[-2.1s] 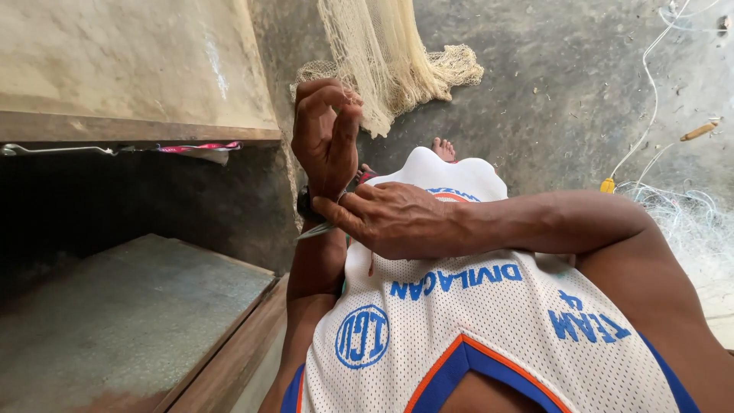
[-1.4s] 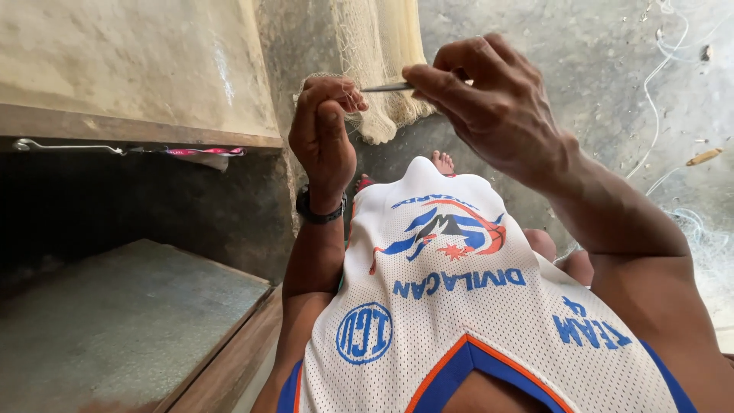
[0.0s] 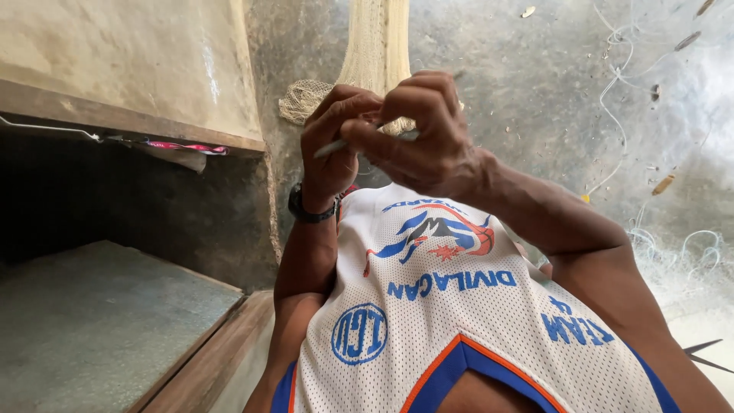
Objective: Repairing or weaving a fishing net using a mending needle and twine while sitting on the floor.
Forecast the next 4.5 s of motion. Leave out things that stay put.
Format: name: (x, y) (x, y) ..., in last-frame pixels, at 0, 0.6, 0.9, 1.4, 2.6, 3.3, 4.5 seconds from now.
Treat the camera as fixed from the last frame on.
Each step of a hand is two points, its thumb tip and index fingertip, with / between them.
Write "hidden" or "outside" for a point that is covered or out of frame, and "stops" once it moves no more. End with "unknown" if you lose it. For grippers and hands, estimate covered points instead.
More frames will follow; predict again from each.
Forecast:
gray mending needle: (396, 120) (534, 126) (602, 131) (554, 96) (385, 105) (419, 96) (601, 82)
beige fishing net: (376, 52) (402, 67) (402, 71) (404, 74) (396, 48) (396, 53) (414, 65)
left hand: (362, 117)/(381, 105) (361, 118)/(381, 90) (353, 116)/(372, 91) (348, 118)/(369, 95) (362, 128)/(381, 97) (373, 98)/(379, 67) (379, 91)/(377, 59)
right hand: (346, 132)/(350, 124) (515, 141)/(521, 136) (639, 151)/(664, 138) (540, 89)/(542, 72) (372, 125)/(367, 92) (450, 115)/(433, 101) (619, 73)/(592, 71)

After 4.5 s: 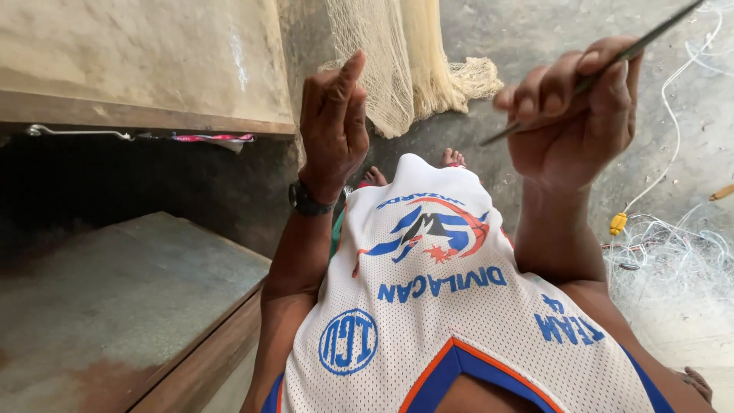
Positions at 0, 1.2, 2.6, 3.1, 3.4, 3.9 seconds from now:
gray mending needle: (591, 78) (496, 78) (301, 307) (297, 316) (294, 321) (427, 295)
beige fishing net: (396, 63) (393, 78) (388, 65) (386, 64) (395, 66) (418, 42)
left hand: (361, 91)/(357, 59) (347, 142)/(347, 123) (311, 132)/(297, 121) (318, 148)/(283, 144) (340, 132)/(312, 143) (386, 120)/(385, 108)
right hand: (610, 68)/(581, 66) (485, 28)/(456, 35) (303, 297)/(284, 282) (300, 311)/(284, 289) (296, 314)/(295, 293) (396, 281)/(383, 285)

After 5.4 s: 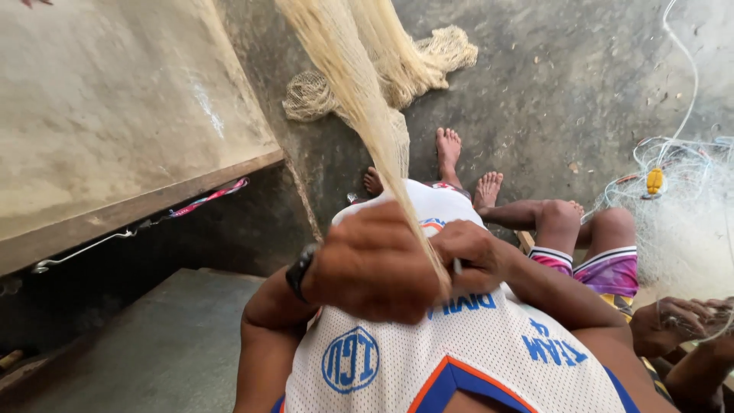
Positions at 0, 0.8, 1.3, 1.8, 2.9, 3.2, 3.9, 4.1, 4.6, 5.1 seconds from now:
gray mending needle: (456, 266) hidden hidden hidden (332, 303) (315, 331) (284, 372) (259, 392) (273, 405) (329, 283)
beige fishing net: (367, 69) (323, 125) (310, 167) (297, 181) (352, 101) (346, 100) (340, 121) (348, 114) (350, 124) (359, 131)
left hand: (438, 284)/(436, 275) (439, 344)/(481, 321) (452, 372)/(476, 361) outside (295, 182)/(270, 182) (251, 198)/(236, 200) (247, 204)/(226, 209) (242, 205)/(222, 210) (268, 191)/(267, 190) (281, 205)/(279, 206)
right hand: (437, 267)/(440, 275) (546, 273)/(544, 275) (661, 290)/(656, 292) unknown

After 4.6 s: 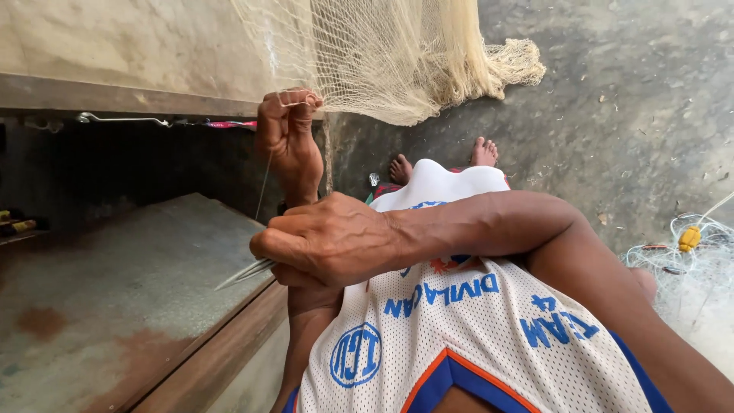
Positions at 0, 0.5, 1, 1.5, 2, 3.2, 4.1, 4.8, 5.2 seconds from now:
gray mending needle: (252, 271) (336, 191) (362, 124) (361, 106) (335, 123) (561, 94) (317, 230) (318, 133) (319, 114)
beige fishing net: (401, 60) (407, 66) (409, 61) (424, 48) (423, 37) (395, 51) (386, 63) (373, 41) (380, 36)
left hand: (307, 99)/(306, 99) (314, 115)/(313, 116) (335, 108)/(329, 104) (346, 106)/(338, 99) (349, 122)/(341, 104) (326, 98)/(320, 98) (311, 133)/(303, 126) (271, 138)/(274, 143) (287, 136)/(290, 136)
right hand: (268, 264)/(263, 251) (353, 208)/(325, 182) (376, 134)/(372, 123) (370, 114)/(375, 94) (349, 127)/(337, 114) (582, 60)/(569, 67) (330, 229)/(291, 205) (334, 129)/(327, 114) (334, 115)/(323, 98)

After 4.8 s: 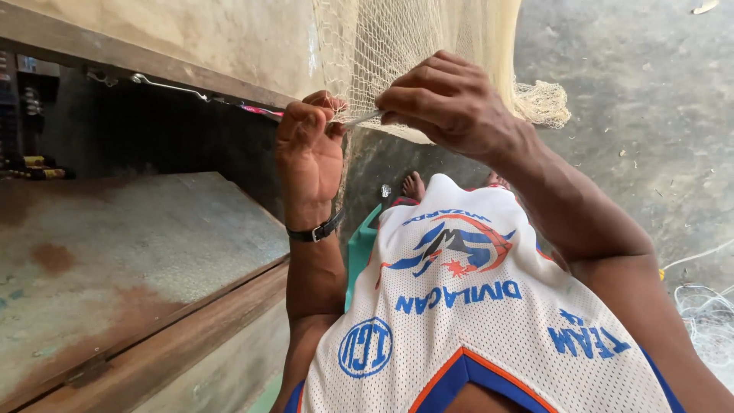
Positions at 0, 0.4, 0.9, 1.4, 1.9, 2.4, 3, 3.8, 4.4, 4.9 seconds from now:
gray mending needle: (369, 116) (372, 100) (362, 105) (466, 96) (460, 93) (391, 224) (360, 225) (332, 269) (326, 250) (336, 253)
beige fishing net: (436, 40) (443, 36) (470, 49) (491, 22) (480, 53) (464, 65) (447, 79) (444, 83) (454, 81) (459, 80)
left hand: (321, 116)/(322, 122) (337, 117)/(339, 118) (372, 113)/(369, 115) (400, 103)/(398, 102) (377, 99)/(377, 98) (372, 107)/(369, 102) (373, 124)/(363, 118) (362, 126)/(356, 127) (365, 138)/(345, 128) (344, 130)/(339, 122)
right hand: (385, 115)/(383, 98) (384, 105)/(380, 85) (397, 108)/(382, 87) (458, 115)/(462, 92) (440, 117)/(438, 107) (391, 224)/(384, 215) (372, 222)/(371, 219) (340, 255)/(347, 254) (336, 247)/(344, 242) (347, 255)/(335, 238)

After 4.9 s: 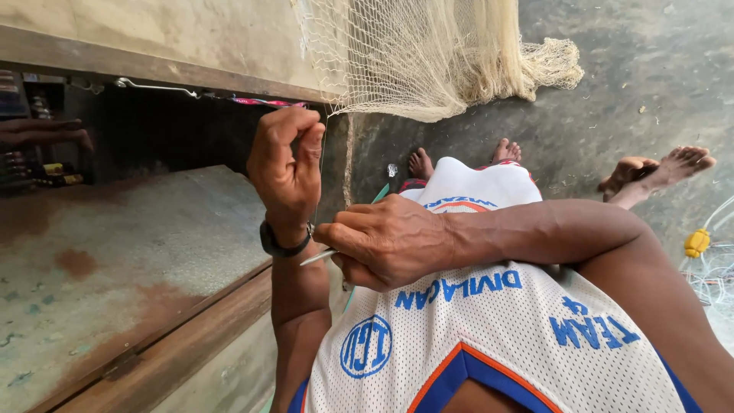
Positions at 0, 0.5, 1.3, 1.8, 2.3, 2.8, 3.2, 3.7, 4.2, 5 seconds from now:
gray mending needle: (321, 256) (337, 244) (331, 233) (368, 109) (349, 112) (353, 112) (363, 107) (359, 150) (351, 188) (439, 242)
beige fishing net: (436, 60) (434, 54) (436, 45) (375, 47) (353, 39) (364, 53) (362, 63) (363, 51) (353, 60) (404, 57)
left hand: (319, 126)/(312, 118) (321, 122)/(323, 122) (345, 112)/(356, 102) (309, 126)/(323, 119) (311, 135)/(328, 128) (325, 130)/(344, 120) (331, 127)/(350, 117) (356, 127)/(376, 126) (368, 153)/(379, 152) (351, 121)/(367, 112)
right hand: (333, 257)/(320, 240) (352, 241)/(331, 226) (356, 226)/(323, 207) (382, 102)/(381, 92) (341, 100)/(354, 98) (346, 95)/(362, 98) (365, 88)/(371, 95) (374, 140)/(365, 141) (360, 196)/(357, 183) (431, 228)/(413, 221)

